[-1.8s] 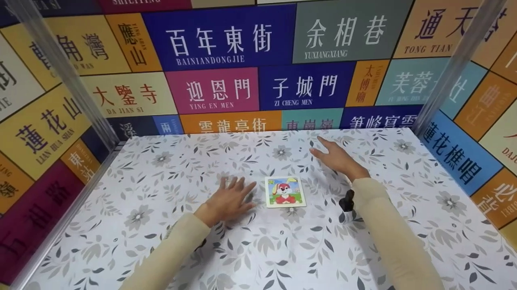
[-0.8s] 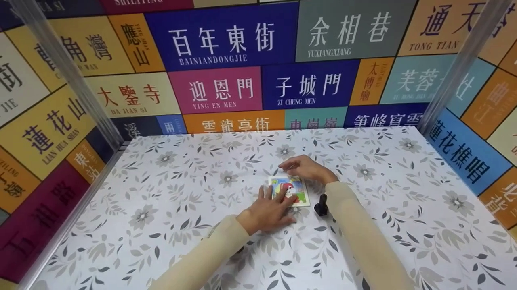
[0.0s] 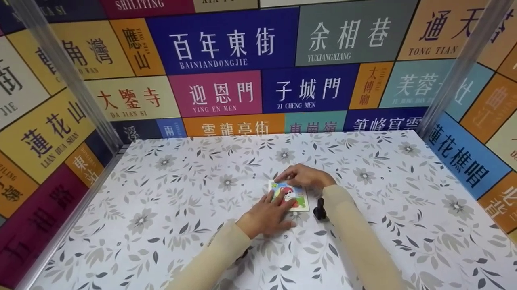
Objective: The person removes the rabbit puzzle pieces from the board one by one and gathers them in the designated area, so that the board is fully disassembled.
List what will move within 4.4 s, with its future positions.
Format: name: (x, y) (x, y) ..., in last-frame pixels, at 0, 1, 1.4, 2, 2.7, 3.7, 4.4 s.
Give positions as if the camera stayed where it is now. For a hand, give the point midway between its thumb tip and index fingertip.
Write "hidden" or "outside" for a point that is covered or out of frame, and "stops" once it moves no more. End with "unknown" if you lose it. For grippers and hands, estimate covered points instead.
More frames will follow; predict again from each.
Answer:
blue and green top-left corner puzzle piece: (278, 187) (278, 186) (278, 186) (277, 183) (312, 176) (317, 179) hidden
right hand: (287, 179) (289, 180) (288, 179) (284, 178) (319, 168) (319, 168) (297, 175)

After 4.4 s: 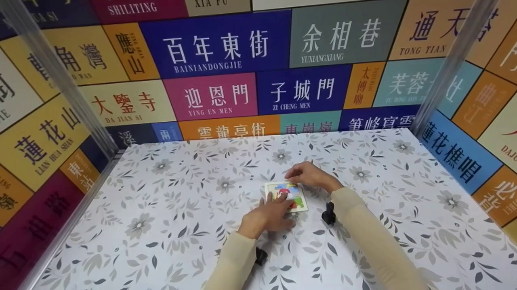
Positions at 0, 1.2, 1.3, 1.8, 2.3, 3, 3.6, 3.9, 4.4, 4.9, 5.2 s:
blue puzzle piece with red cap: (284, 189) (284, 189) (284, 189) (284, 189) (283, 190) (283, 190) (282, 188) (284, 179) (315, 172) (327, 181) (326, 182)
right hand: (293, 175) (285, 182) (285, 182) (286, 182) (286, 182) (286, 182) (288, 179) (291, 170) (324, 163) (335, 173) (334, 172)

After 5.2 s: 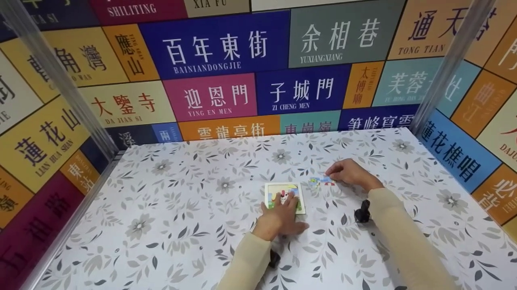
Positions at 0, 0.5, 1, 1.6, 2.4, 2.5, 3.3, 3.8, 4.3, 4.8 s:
blue and yellow corner puzzle piece: (294, 190) (294, 190) (295, 190) (292, 191) (307, 177) (312, 177) (346, 180) stops
right hand: (334, 172) (314, 170) (297, 183) (298, 185) (311, 169) (316, 167) (348, 171) (330, 165) (290, 170) (282, 177)

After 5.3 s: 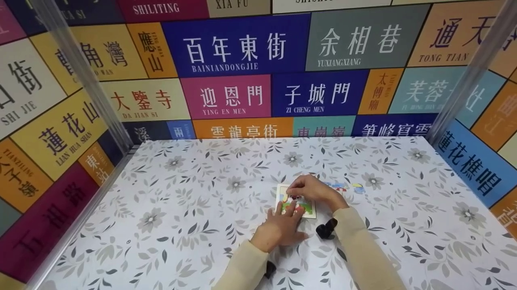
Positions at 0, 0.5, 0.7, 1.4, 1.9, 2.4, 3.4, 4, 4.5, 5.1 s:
pale blue and yellow-green edge puzzle piece: (284, 198) (284, 197) (284, 196) (286, 196) (312, 178) (327, 196) hidden hidden hidden hidden
right hand: (293, 189) (294, 190) (293, 190) (294, 190) (319, 172) (338, 188) (303, 185) stops

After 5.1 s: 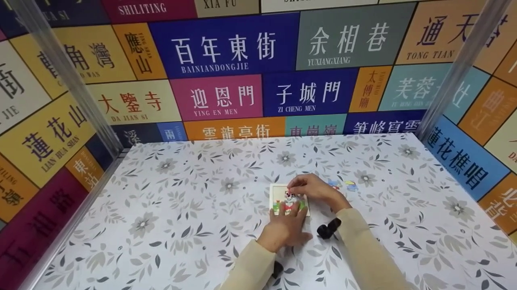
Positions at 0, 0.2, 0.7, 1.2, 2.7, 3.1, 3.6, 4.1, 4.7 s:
rabbit face puzzle piece: (290, 197) (290, 195) (320, 183) (338, 194) hidden hidden hidden (336, 193) (336, 193)
green and pale blue edge puzzle piece: (301, 200) (301, 200) (301, 200) (301, 200) (296, 199) (297, 198) (297, 198) (336, 183) (352, 196)
left hand: (314, 217) (314, 218) (315, 218) (315, 218) (302, 218) stops
right hand: (294, 185) (295, 182) (324, 172) (341, 184) (305, 192) (307, 187) (307, 189) (339, 177) (362, 191)

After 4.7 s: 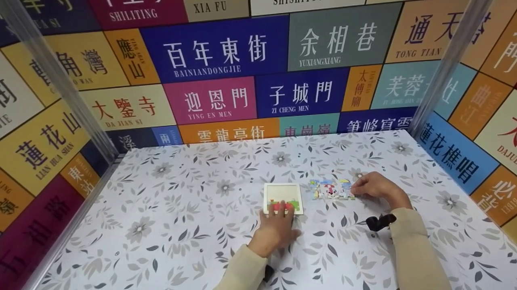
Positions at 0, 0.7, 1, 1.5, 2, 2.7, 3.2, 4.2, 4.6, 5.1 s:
green and red corner puzzle piece: (271, 205) (271, 205) (271, 205) (271, 205) (271, 205) (272, 206) (272, 205) (321, 204) stops
left hand: (300, 215) (306, 219) stops
right hand: (356, 188) (333, 174) (317, 178) (300, 185) (278, 192) (279, 193) (277, 193) (324, 194) (323, 195) (327, 200)

